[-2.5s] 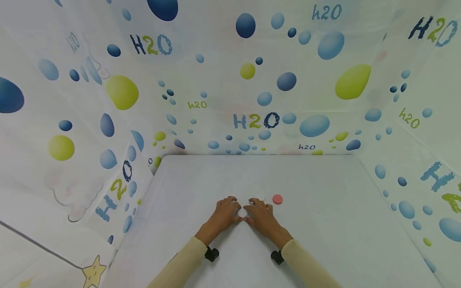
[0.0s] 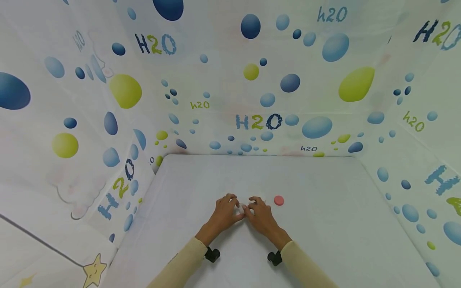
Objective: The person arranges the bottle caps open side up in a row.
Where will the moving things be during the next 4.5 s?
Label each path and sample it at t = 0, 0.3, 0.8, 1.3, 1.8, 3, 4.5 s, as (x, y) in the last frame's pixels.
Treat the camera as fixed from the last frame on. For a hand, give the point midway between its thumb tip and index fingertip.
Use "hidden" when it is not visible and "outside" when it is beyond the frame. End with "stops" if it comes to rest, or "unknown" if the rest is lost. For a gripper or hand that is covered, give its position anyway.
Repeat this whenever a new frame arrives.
left hand: (236, 212) (236, 211) (236, 209) (236, 210) (235, 210) (241, 207) (254, 199)
right hand: (239, 209) (239, 204) (240, 207) (239, 208) (239, 209) (246, 203) (260, 199)

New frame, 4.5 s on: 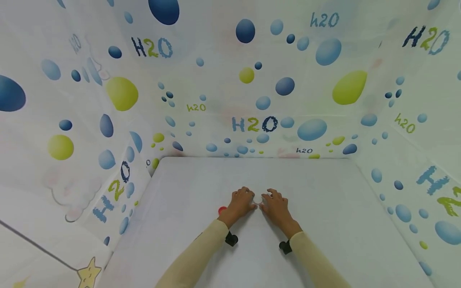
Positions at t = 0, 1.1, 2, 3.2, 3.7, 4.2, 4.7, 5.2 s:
white bottle cap: (257, 199) (257, 199) (256, 200) (254, 198) (254, 195) (256, 202) (256, 208) (256, 210)
left hand: (250, 201) (250, 200) (249, 200) (248, 201) (249, 199) (251, 203) (249, 208) (249, 211)
right hand: (256, 201) (255, 202) (253, 200) (251, 201) (251, 199) (253, 199) (252, 207) (253, 211)

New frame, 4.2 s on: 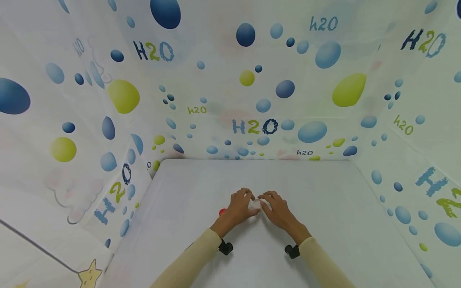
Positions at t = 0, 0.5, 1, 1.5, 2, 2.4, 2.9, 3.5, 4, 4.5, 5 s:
white bottle cap: (256, 204) (256, 209) (256, 212) (256, 213) (256, 214) (256, 214) (257, 214) hidden hidden hidden hidden
left hand: (252, 205) (250, 210) (250, 213) (250, 214) (250, 215) (250, 216) (253, 213) (260, 205) (266, 201) stops
right hand: (254, 201) (253, 209) (254, 213) (253, 214) (254, 215) (253, 216) (256, 212) (270, 203) stops

